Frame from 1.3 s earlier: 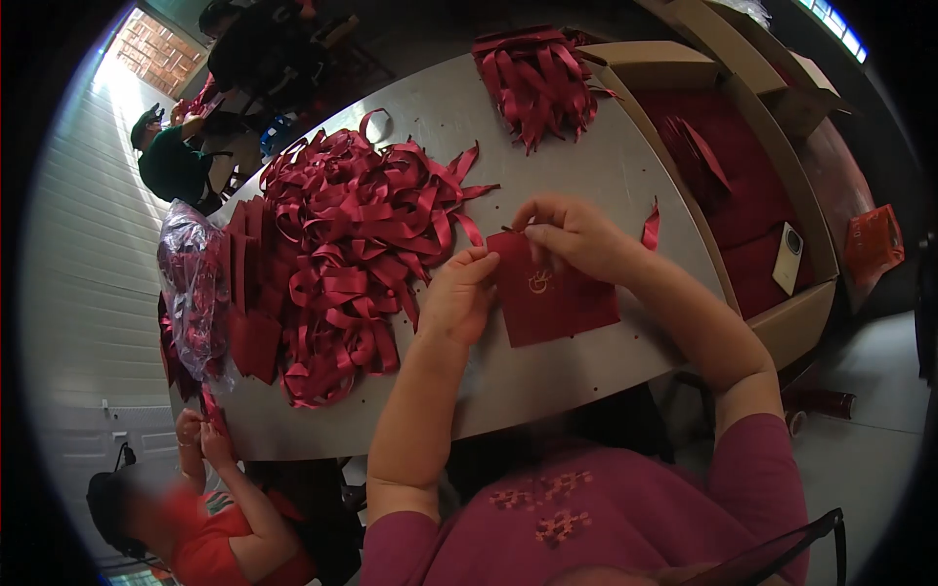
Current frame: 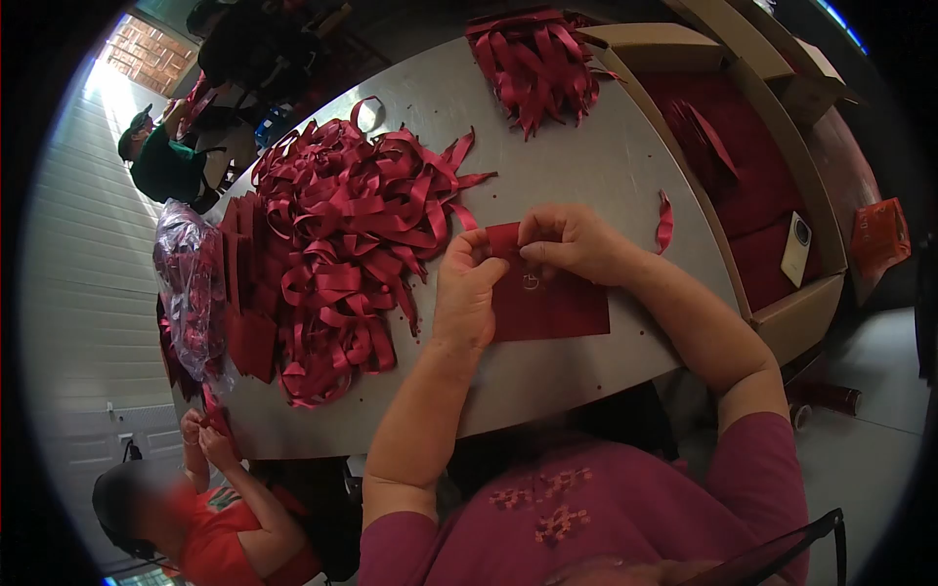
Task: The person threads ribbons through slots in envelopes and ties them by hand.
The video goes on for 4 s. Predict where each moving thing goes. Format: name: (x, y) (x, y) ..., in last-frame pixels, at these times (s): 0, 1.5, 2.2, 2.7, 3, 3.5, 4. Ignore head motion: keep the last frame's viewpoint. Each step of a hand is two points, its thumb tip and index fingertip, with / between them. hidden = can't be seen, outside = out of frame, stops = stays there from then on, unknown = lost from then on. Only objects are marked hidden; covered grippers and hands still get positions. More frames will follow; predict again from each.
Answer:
red paper envelope bag with gold logo: (548, 287) (566, 300) (520, 277) (522, 267) (524, 278) (524, 278) (528, 254)
red satin ribbon: (664, 224) (670, 229) (571, 236) (562, 210) (514, 223) (498, 244) (506, 231)
left hand: (505, 260)/(497, 229) (510, 264)/(517, 238) (453, 245)/(459, 234) (447, 235)/(449, 223) (521, 249)/(530, 242) (485, 259)/(486, 257) (480, 263)/(469, 264)
right hand: (527, 253)/(526, 249) (530, 257)/(533, 238) (613, 239)/(599, 213) (651, 215)/(632, 193) (532, 232)/(521, 211) (520, 244)/(508, 237) (526, 273)/(527, 262)

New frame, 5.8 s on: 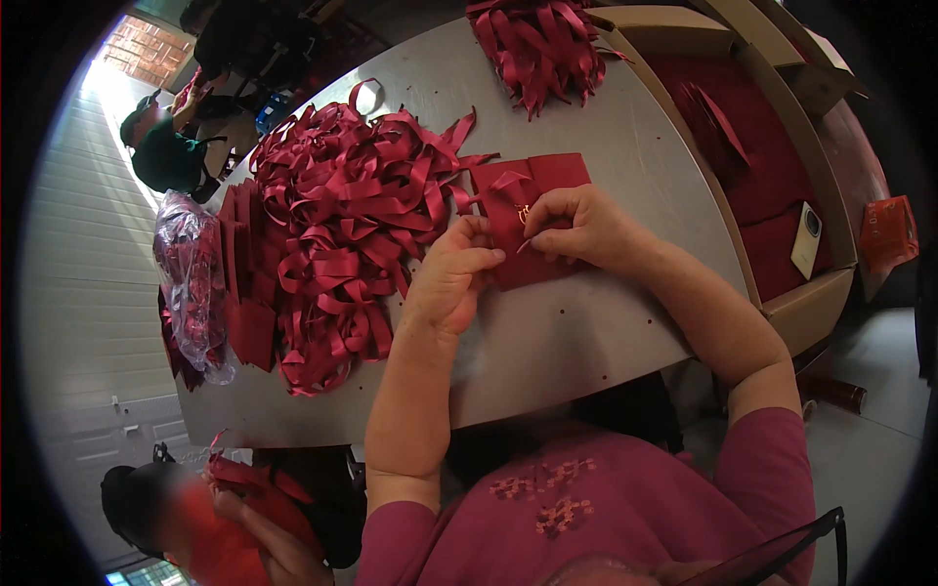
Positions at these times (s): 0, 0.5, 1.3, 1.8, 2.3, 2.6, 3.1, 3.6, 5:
red paper envelope bag with gold logo: (531, 220) (534, 209) (534, 216) (540, 202) (542, 202) (545, 201) (546, 202) (558, 215) (561, 208)
red satin ribbon: (511, 185) (512, 184) (509, 187) (504, 195) (513, 192) (516, 190) (520, 194) (582, 226) (564, 184)
left hand: (499, 256)/(496, 223) (507, 259)/(502, 213) (504, 237)/(496, 223) (509, 244)/(502, 232) (509, 239)/(505, 222) (515, 238)/(512, 225) (508, 246)/(511, 229) (506, 246)/(516, 226) (479, 213)/(482, 206)
right hand: (539, 247)/(529, 238) (539, 241)/(535, 235) (532, 246)/(538, 242) (534, 249)/(541, 243) (533, 239)/(544, 240) (539, 244)/(546, 241) (538, 247)/(539, 248) (570, 161)/(575, 152) (563, 156)/(541, 159)

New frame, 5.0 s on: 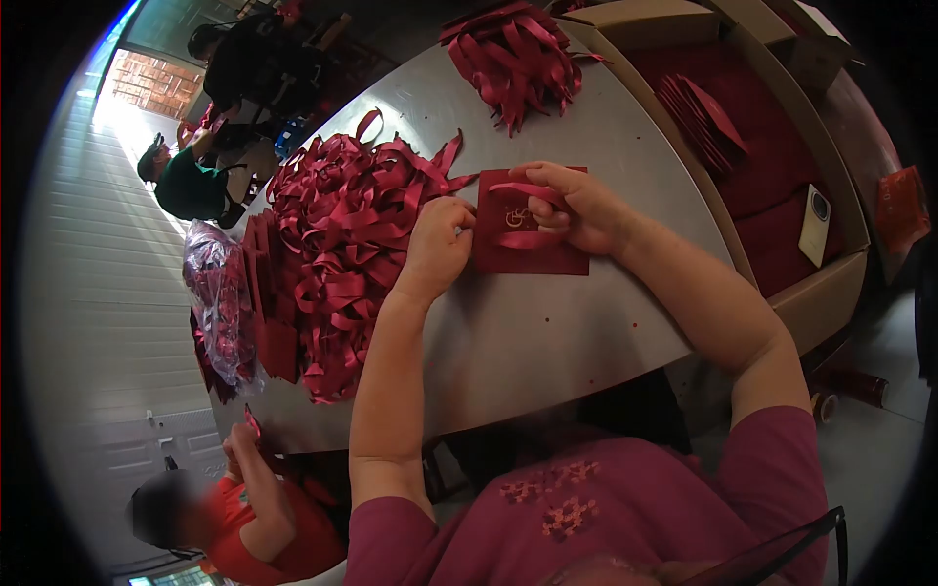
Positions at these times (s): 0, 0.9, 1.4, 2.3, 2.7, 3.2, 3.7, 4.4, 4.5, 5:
red paper envelope bag with gold logo: (531, 223) (528, 220) (525, 217) (488, 241) (501, 239) (518, 250) (520, 249) (521, 246) (518, 247) (511, 258)
red satin ribbon: (539, 198) (539, 201) (533, 230) (492, 239) (482, 226) (496, 232) (535, 268) (529, 274) (530, 263) (483, 228)
left hand: (464, 232)/(466, 226) (475, 223)/(482, 217) (470, 222)/(476, 214) (422, 264)/(426, 259) (462, 265)/(468, 258) (494, 280)/(502, 271) (483, 292)/(481, 285) (477, 283)/(476, 279) stops
right hand: (533, 172)/(514, 177) (535, 170)/(513, 176) (540, 160)/(521, 173) (517, 193)/(505, 190) (517, 262)/(509, 255) (525, 277)/(514, 278) (525, 224)/(494, 211) (554, 267)/(514, 182) (557, 264)/(506, 185) (517, 265)/(508, 259)

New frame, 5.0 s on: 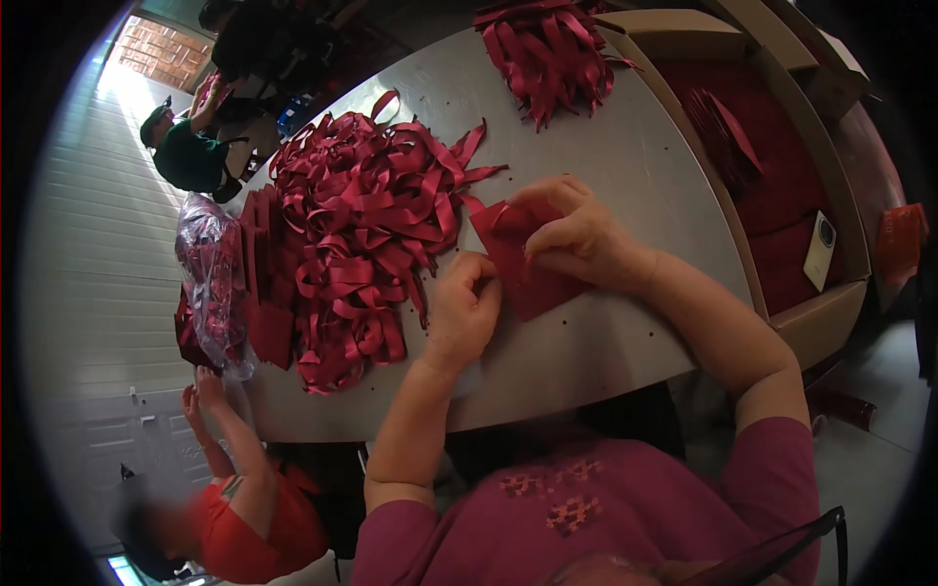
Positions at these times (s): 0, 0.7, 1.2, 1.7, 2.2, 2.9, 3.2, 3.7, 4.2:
red paper envelope bag with gold logo: (536, 256) (534, 257) (535, 260) (535, 260) (541, 229) (551, 250) (551, 247) (543, 267) (548, 285)
red satin ribbon: (509, 223) (463, 271) (433, 299) (439, 292) (502, 336) hidden hidden hidden hidden
left hand: (495, 283)/(495, 277) (453, 290)/(452, 285) (404, 320)/(408, 312) (497, 324)/(513, 293) (463, 248)/(475, 223) (500, 253)/(488, 244) (502, 243)/(479, 225) (505, 259)/(486, 236) (515, 264)/(506, 252)
right hand: (543, 264)/(535, 258) (531, 261)/(548, 262) (529, 231)/(532, 236) (533, 223)/(530, 236) (654, 97)/(614, 142) (567, 204)/(555, 176) (570, 201)/(555, 173) (466, 149)/(465, 143) (397, 127)/(397, 124)

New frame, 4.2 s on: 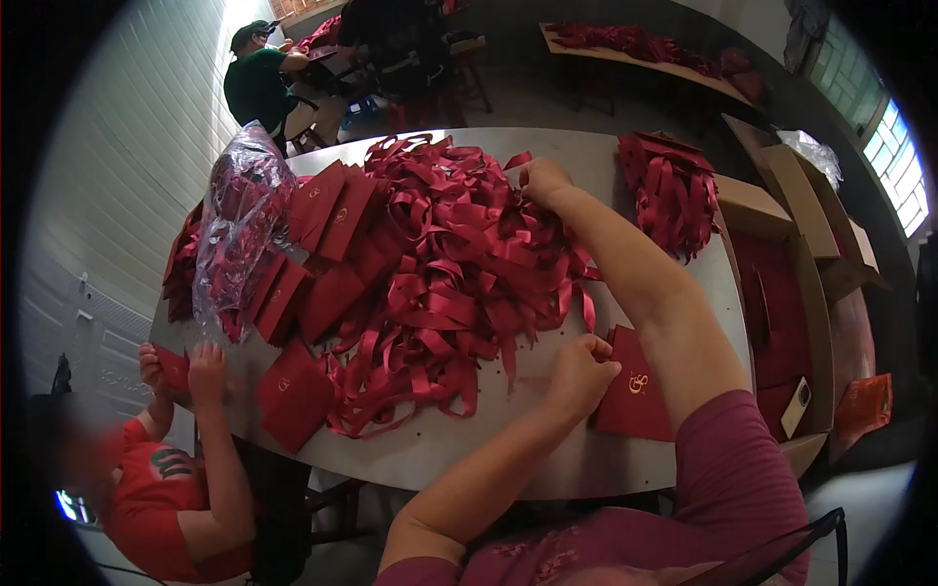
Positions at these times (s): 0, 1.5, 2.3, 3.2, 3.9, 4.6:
red paper envelope bag with gold logo: (636, 390) (637, 369) (637, 364) (640, 373) stops
red satin ribbon: (516, 179) (735, 377) (731, 380) stops
left hand: (615, 364)/(608, 352) (607, 340)/(606, 332) (614, 341)/(615, 327) (616, 350)/(615, 343) (613, 341)/(615, 331) (614, 341)/(616, 331)
right hand: (524, 190)/(523, 187) (635, 340)/(632, 337) (633, 340)/(634, 338) (641, 338)/(648, 335) (634, 346)/(635, 347) (636, 343)/(640, 339)

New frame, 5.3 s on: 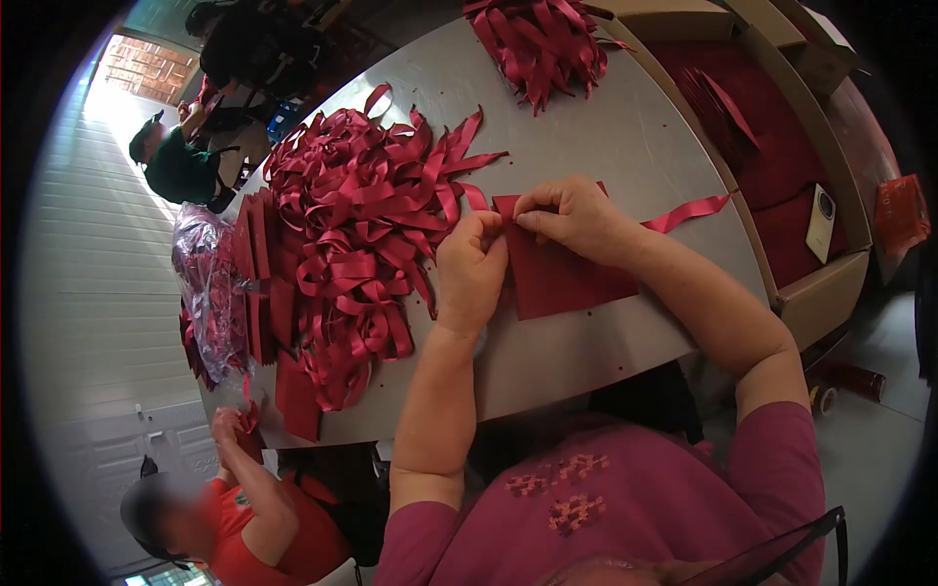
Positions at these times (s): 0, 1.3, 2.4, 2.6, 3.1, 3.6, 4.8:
red paper envelope bag with gold logo: (563, 261) (544, 251) (560, 246) (570, 234) (564, 223) (563, 223) (570, 200)
red satin ribbon: hidden (470, 245) (485, 207) stops
red satin ribbon: (682, 214) (628, 225) (527, 211) (534, 200) (533, 194) (533, 197) (555, 191)
left hand: (506, 234)/(507, 225) (450, 239)/(446, 236) (499, 260)/(496, 256) (506, 249)/(501, 243) (514, 244)/(502, 213) (526, 255)/(506, 216) (531, 243)/(530, 232)
right hand: (524, 221)/(518, 220) (707, 237)/(687, 227) (538, 263)/(534, 258) (543, 247)/(543, 248) (553, 246)/(552, 241) (554, 241)/(551, 236) (546, 247)/(552, 236)

